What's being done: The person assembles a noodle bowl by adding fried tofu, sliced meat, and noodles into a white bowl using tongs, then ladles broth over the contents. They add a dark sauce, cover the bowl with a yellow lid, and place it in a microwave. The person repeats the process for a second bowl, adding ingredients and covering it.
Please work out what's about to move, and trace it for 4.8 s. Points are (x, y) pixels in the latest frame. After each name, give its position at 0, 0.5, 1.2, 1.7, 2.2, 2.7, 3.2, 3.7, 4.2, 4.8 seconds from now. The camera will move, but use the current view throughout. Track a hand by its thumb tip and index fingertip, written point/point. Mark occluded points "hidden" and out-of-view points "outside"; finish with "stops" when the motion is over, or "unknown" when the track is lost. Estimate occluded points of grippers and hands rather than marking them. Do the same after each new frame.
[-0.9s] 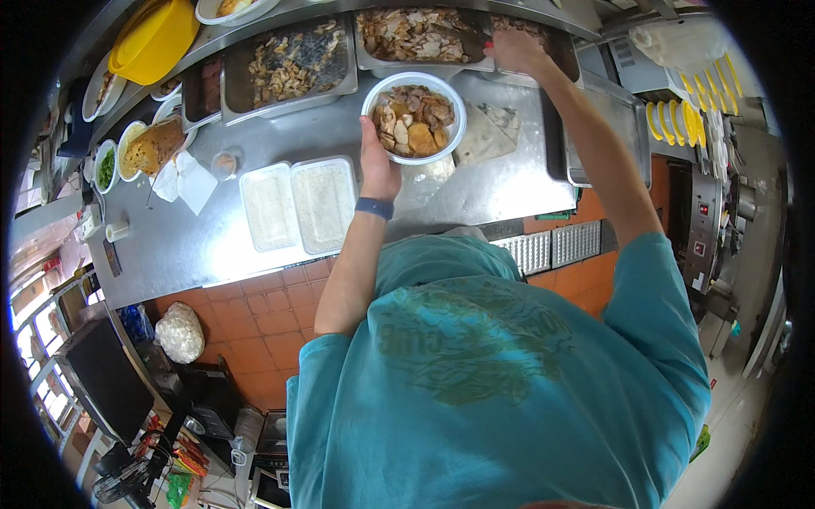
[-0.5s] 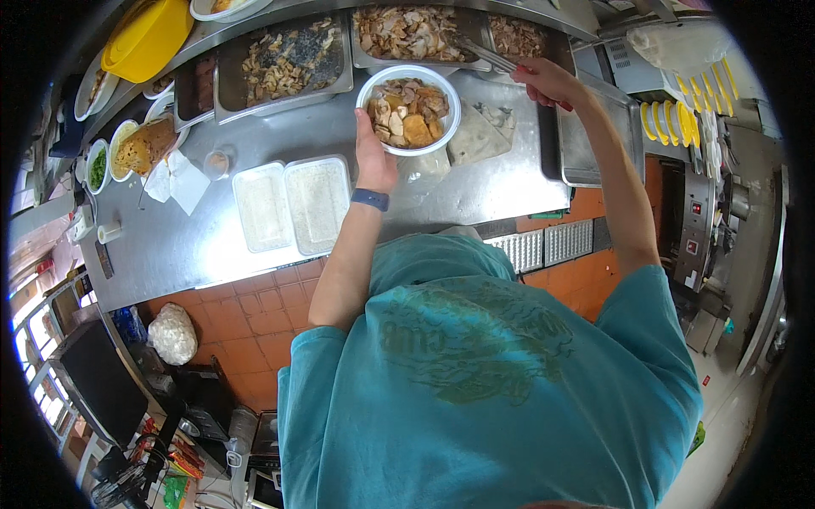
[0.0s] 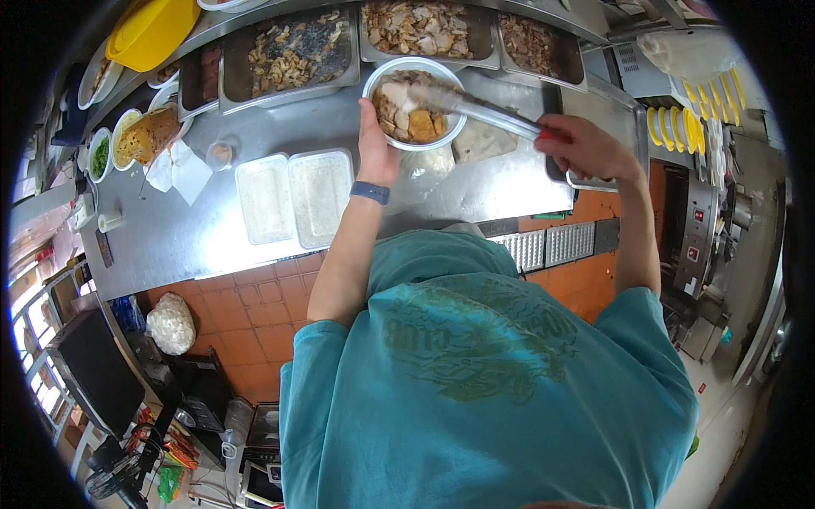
white bowl of meat and tofu: (414, 104) (414, 110) (414, 106) (413, 118) (412, 116) (446, 108) (415, 120) (294, 166) (260, 192) (264, 188)
metal tongs with red handle: (490, 115) (484, 54) (485, 132) (491, 136) (539, 58) (559, 104) (526, 124) (356, 51) (300, 41) (303, 46)
left hand: (362, 101)/(387, 90) (358, 109)/(384, 97) (362, 103)/(384, 94) (357, 113)/(386, 102) (355, 116)/(383, 104) (393, 95)/(420, 90) (350, 115)/(383, 104) (233, 196)/(261, 165) (210, 231)/(231, 200) (211, 224)/(237, 195)
right hand: (543, 136)/(541, 133) (505, 68)/(522, 64) (538, 159)/(543, 143) (532, 158)/(538, 140) (551, 71)/(559, 78) (592, 142)/(592, 144) (571, 160)/(571, 133) (396, 65)/(413, 54) (334, 45)/(345, 26) (324, 44)/(325, 27)

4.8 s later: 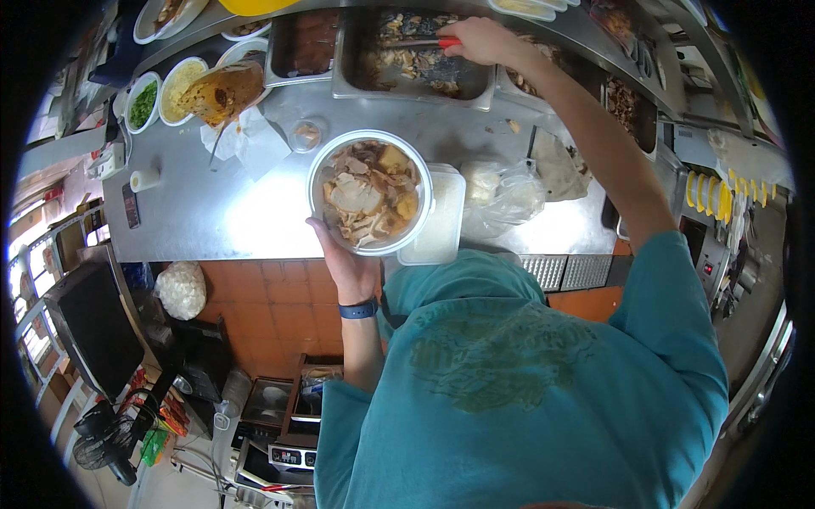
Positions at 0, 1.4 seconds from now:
metal tongs with red handle: (420, 43) (434, 67)
right hand: (447, 50)/(447, 31) (478, 78)/(460, 49)

